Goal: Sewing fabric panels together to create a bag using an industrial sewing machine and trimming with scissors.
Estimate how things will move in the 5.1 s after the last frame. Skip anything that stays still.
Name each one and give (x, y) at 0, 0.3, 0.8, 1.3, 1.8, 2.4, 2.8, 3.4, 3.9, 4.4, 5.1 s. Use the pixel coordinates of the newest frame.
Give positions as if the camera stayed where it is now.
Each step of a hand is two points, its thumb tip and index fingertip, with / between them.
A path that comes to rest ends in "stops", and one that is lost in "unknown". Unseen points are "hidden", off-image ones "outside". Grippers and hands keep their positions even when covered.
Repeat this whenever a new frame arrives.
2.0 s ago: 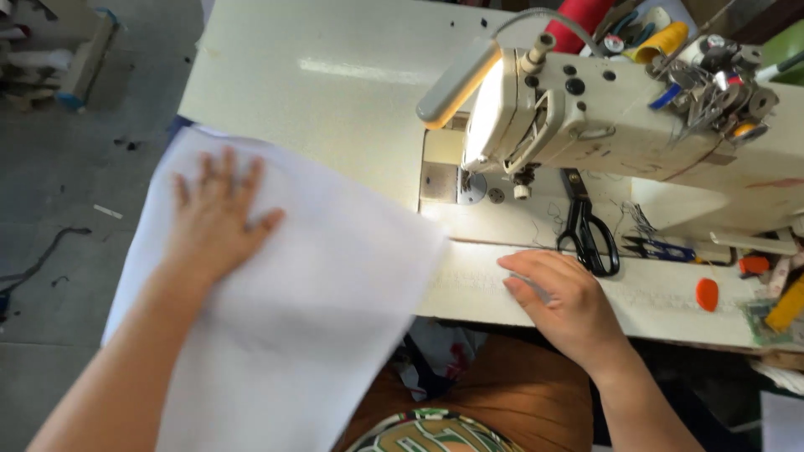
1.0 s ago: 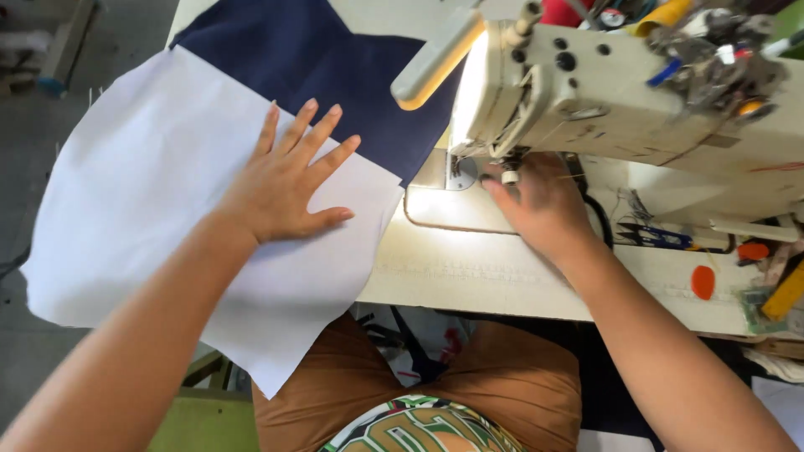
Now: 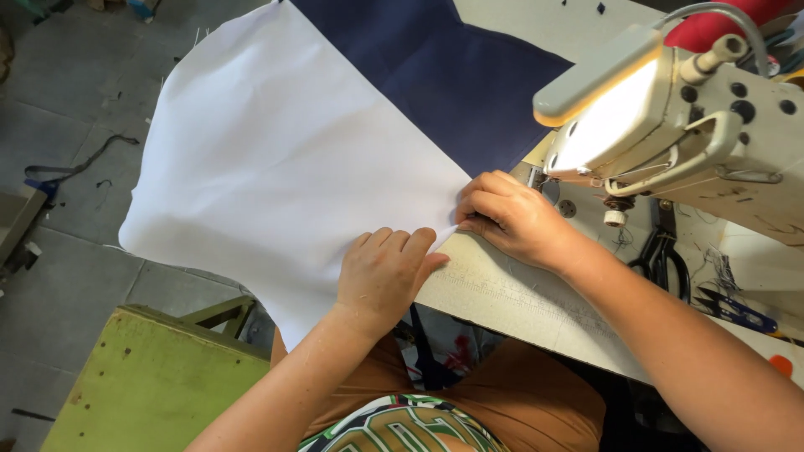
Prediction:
navy and white fabric panel: (333, 138) (336, 137) (330, 200) (324, 212) (378, 151) (382, 139) (382, 141) (383, 147) stops
left hand: (442, 255)/(425, 242) (434, 251)/(420, 250) (479, 280)/(461, 295) (461, 266)/(483, 239) (504, 234)/(525, 214) (508, 221)/(528, 203) (508, 222)/(526, 207) (501, 235)/(514, 218) (498, 239)/(527, 226) (495, 239)/(523, 226) (495, 231)/(524, 222)
right hand: (457, 223)/(467, 220) (455, 222)/(468, 223) (472, 251)/(479, 246) (479, 271)/(479, 256) (520, 267)/(524, 237) (513, 255)/(518, 224) (514, 254)/(519, 225) (511, 269)/(527, 248) (507, 272)/(515, 255) (571, 207)/(582, 205) (725, 284)/(733, 279)

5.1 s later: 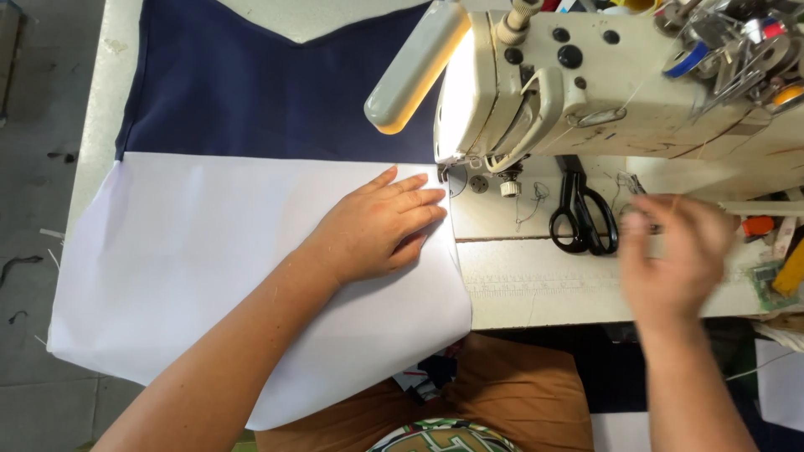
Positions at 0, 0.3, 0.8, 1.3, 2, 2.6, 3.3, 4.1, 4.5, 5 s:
left hand: (414, 235)/(439, 216) (412, 233)/(438, 215) (413, 239)/(438, 217) (417, 237)/(437, 218) (417, 233)/(430, 216) (411, 234)/(427, 220) (423, 270)/(419, 228) (440, 318)/(443, 271) (459, 298)/(442, 284) (449, 293)/(434, 291)
right hand: (636, 208)/(641, 200) (709, 225)/(726, 201) (701, 229)/(700, 211) (671, 197)/(641, 188) (465, 217)/(468, 220) (502, 431)/(479, 419) (454, 270)/(470, 286) (451, 257)/(449, 257) (455, 267)/(457, 264) (445, 271)/(459, 258)

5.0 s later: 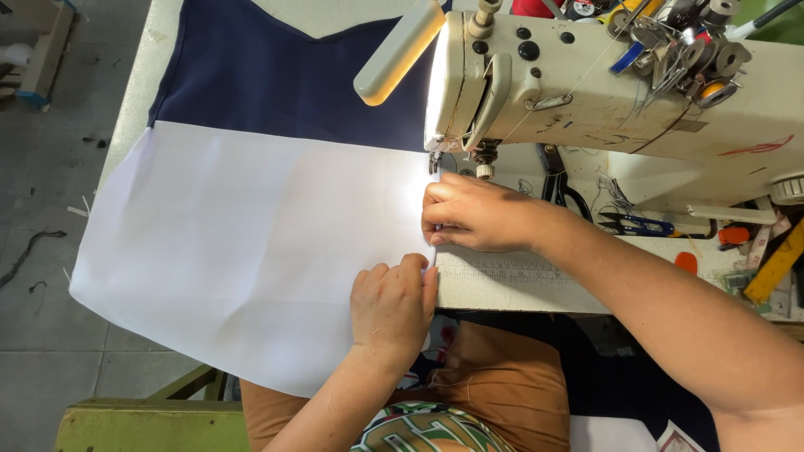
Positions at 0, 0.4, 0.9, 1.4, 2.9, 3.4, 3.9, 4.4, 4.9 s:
navy and white fabric panel: (276, 173) (277, 172) (276, 173) (277, 169) (281, 140) (283, 143) stops
left hand: (431, 270)/(417, 268) (430, 260)/(428, 272) (402, 206)/(406, 200) (411, 213)/(432, 198) (417, 244)/(423, 224) (442, 276)/(426, 240) (433, 275)/(426, 246) (440, 270)/(419, 258) (433, 259)/(430, 267)
right hand: (427, 247)/(441, 237) (435, 246)/(433, 241) (437, 258)/(424, 244) (432, 259)/(424, 249) (450, 291)/(457, 257) (431, 332)/(437, 335) (456, 247)/(443, 236) (433, 241)/(439, 238) (440, 260)/(434, 252)

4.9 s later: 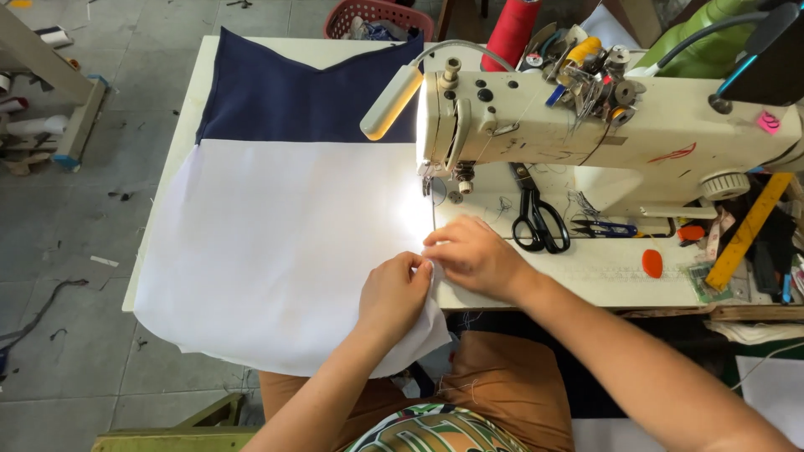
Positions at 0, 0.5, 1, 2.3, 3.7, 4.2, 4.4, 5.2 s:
navy and white fabric panel: (299, 180) (301, 171) (296, 171) (300, 142) (296, 158) (295, 150) (300, 145) (301, 143)
left hand: (428, 265)/(426, 274) (404, 230)/(412, 212) (405, 224)/(420, 205) (402, 210)/(415, 202) (426, 269)/(417, 264) (427, 268)/(416, 283) (429, 265)/(421, 280) (402, 221)/(415, 212)
right hand: (433, 266)/(428, 259) (436, 269)/(424, 258) (435, 271)/(423, 260) (464, 215)/(457, 194) (422, 249)/(426, 245) (421, 250)/(433, 244) (419, 251)/(423, 237) (432, 266)/(421, 258)

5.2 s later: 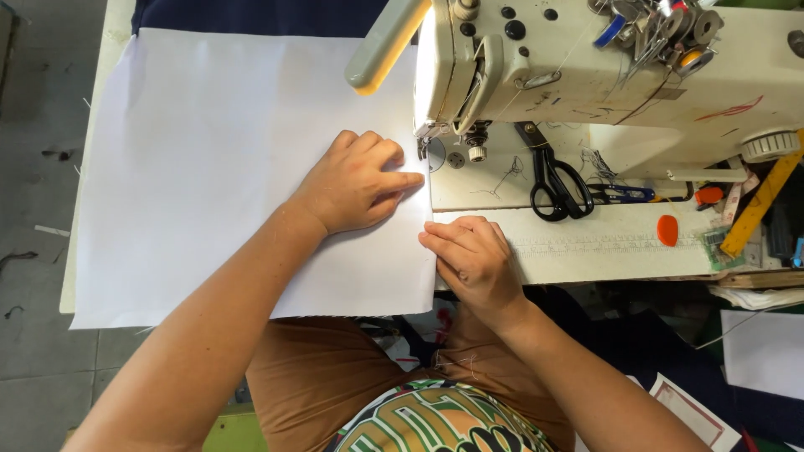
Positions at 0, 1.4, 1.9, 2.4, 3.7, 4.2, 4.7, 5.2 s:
navy and white fabric panel: (266, 98) (263, 76) (260, 88) (267, 78) (268, 71) (254, 83) (267, 65) (268, 68)
left hand: (397, 194)/(411, 182) (406, 197)/(420, 188) (402, 200)/(423, 183) (402, 211)/(418, 199) (394, 235)/(424, 228) (396, 237)/(430, 230) (395, 219)/(417, 208) (392, 227)/(424, 206)
right hand: (434, 247)/(422, 239) (443, 217)/(423, 206) (428, 225)/(435, 207) (432, 233)/(428, 224) (444, 275)/(436, 257) (455, 260)/(439, 245) (460, 268)/(433, 250) (458, 271)/(429, 250)

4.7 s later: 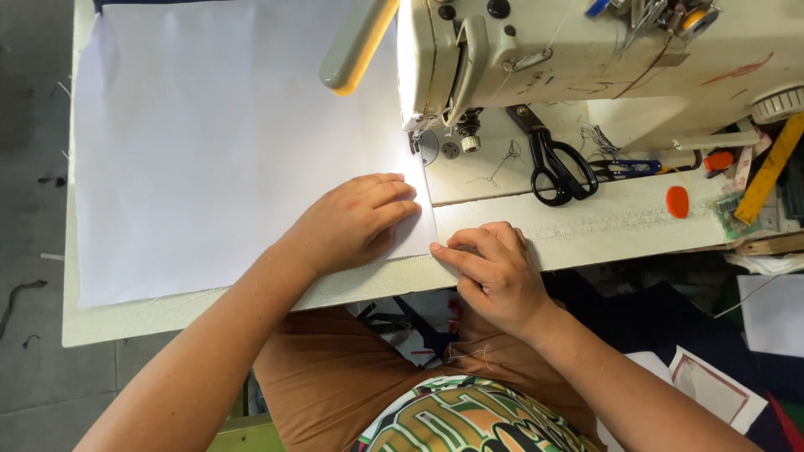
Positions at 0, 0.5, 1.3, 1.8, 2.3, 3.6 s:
navy and white fabric panel: (245, 78) (247, 81) (238, 104) (235, 97) (220, 54) (98, 230)
large black scissors: (550, 156) (550, 156) (550, 156) (550, 156) (550, 156) (482, 302)
left hand: (394, 224)/(416, 209) (392, 232)/(423, 207) (388, 248)/(428, 213) (388, 221)/(422, 200) (375, 139)/(398, 118) (308, 189)/(307, 176)
right hand: (466, 267)/(436, 252) (464, 271)/(432, 253) (465, 264)/(430, 250) (462, 246)/(428, 232) (444, 185)/(420, 164) (532, 344)/(487, 303)

